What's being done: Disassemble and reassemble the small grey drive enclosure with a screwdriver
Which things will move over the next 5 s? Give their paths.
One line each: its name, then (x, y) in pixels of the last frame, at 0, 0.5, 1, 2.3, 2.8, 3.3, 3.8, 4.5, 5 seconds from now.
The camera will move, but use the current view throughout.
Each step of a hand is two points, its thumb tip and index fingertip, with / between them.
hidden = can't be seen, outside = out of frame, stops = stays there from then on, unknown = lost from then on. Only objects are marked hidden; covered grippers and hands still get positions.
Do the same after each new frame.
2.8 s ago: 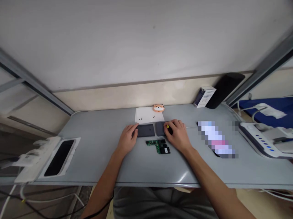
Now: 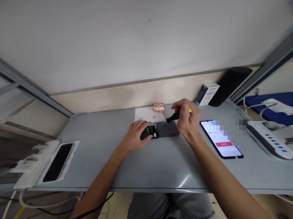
black and yellow screwdriver: (175, 116) (166, 114) (170, 111) (168, 116) (166, 116) (165, 117) (167, 117) (164, 121) (163, 122)
tiny black screw: (155, 116) (154, 116) (152, 113) (147, 123) (146, 123) hidden hidden hidden hidden
left hand: (150, 135)/(152, 124) (152, 137)/(155, 124) (153, 138)/(155, 126) (146, 126)/(147, 126) (145, 125)/(145, 128) (145, 126)/(145, 128) (147, 129)/(147, 126) (152, 139)/(154, 127) (152, 138)/(154, 128)
right hand: (183, 104)/(170, 111) (166, 107)/(164, 112) (175, 103)/(169, 111) (174, 104)/(168, 114) (172, 105)/(167, 115) (170, 106)/(166, 115) (170, 105)/(166, 115) (165, 110)/(165, 121) (164, 112)/(164, 121)

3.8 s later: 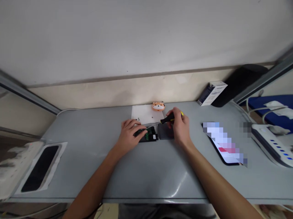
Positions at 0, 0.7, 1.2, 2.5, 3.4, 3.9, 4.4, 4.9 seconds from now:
black and yellow screwdriver: (168, 119) (165, 124) (164, 125) (156, 119) (160, 118) (163, 118) (160, 121) (158, 121)
left hand: (145, 130)/(145, 127) (150, 141)/(152, 128) (149, 140)/(152, 129) (150, 141)/(150, 136) stops
right hand: (173, 105)/(167, 117) (168, 112)/(166, 123) (166, 113)/(165, 124) (159, 108)/(153, 115) (164, 107)/(156, 116) (162, 107)/(162, 114) (159, 111)/(159, 117) (162, 109)/(155, 115)

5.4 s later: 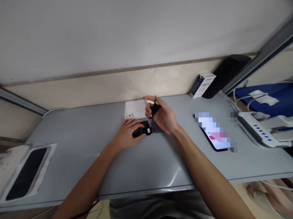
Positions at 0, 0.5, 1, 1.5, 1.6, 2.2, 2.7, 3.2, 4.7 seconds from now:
black and yellow screwdriver: (154, 110) (157, 111) (151, 113) (151, 112) (153, 112) (161, 110) (157, 110) (159, 103) (149, 109)
tiny black screw: hidden hidden hidden hidden hidden hidden hidden (146, 112) (133, 122)
left hand: (144, 132)/(144, 129) (144, 133)/(144, 129) (144, 132)/(144, 129) (144, 133)/(144, 129) (144, 133)/(144, 129) (144, 132)/(144, 129) (144, 133)/(145, 129) (143, 133)/(145, 129) (130, 122)/(132, 122)
right hand: (158, 95)/(148, 104) (155, 99)/(156, 110) (154, 99)/(149, 106) (157, 95)/(149, 108) (156, 99)/(153, 108) (158, 97)/(158, 105) (152, 100)/(154, 105) (162, 94)/(161, 101) (155, 98)/(150, 105)

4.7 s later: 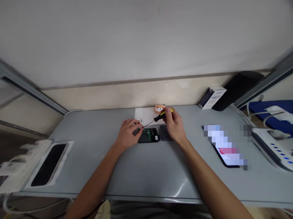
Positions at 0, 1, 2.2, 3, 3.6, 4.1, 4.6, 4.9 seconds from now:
black and yellow screwdriver: (160, 117) (156, 120) (149, 118) (153, 119) (152, 118) (153, 118) (152, 118) (152, 121)
right hand: (166, 108)/(160, 113) (158, 113)/(156, 118) (147, 110)/(149, 116) (151, 108)/(152, 113) (156, 106)/(147, 112) (157, 106)/(150, 113) (158, 106)/(149, 111) (149, 112)/(154, 115)

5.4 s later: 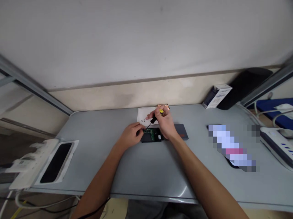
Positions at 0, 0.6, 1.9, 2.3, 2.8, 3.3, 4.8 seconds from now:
black and yellow screwdriver: (155, 118) (171, 109) (165, 133) (165, 136) (175, 131) (166, 119) (173, 125)
grey enclosure base: (151, 136) (151, 135) (146, 134) (144, 135) (147, 137) (157, 137) (158, 133)
grey enclosure cover with red lettering: (178, 132) (178, 132) (157, 134) (155, 135) (161, 135) (157, 130) (158, 127)
left hand: (141, 129)/(146, 131) (144, 133)/(146, 127) (150, 144)/(150, 123) (151, 145)/(151, 125) (153, 147)/(154, 130) (148, 133)/(149, 133) (149, 134)/(147, 126)
right hand: (155, 108)/(155, 112) (162, 108)/(160, 110) (159, 142)/(155, 131) (159, 143)/(154, 133) (169, 129)/(162, 125) (171, 116)/(163, 118) (176, 118)/(170, 124)

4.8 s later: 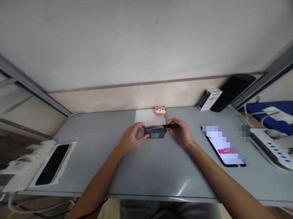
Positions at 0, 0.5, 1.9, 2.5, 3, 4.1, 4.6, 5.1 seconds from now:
black and yellow screwdriver: (169, 127) (170, 127) (160, 122) (177, 123) (177, 124) (157, 123) (157, 125) (162, 122)
grey enclosure cover with red lettering: (155, 128) (155, 128) (155, 128) (155, 128) (155, 128) (150, 128) (150, 130) (156, 145)
left hand: (147, 135)/(145, 127) (147, 134)/(146, 132) (144, 133)/(147, 132) (148, 131)/(151, 131) (150, 131)/(154, 131) (132, 127)/(139, 125) (141, 134)/(143, 129) (147, 131)/(147, 132)
right hand: (172, 119)/(167, 125) (172, 119)/(168, 126) (161, 117)/(156, 122) (180, 115)/(179, 119) (181, 116)/(180, 120) (157, 124)/(153, 123) (157, 123)/(153, 124) (165, 116)/(159, 122)

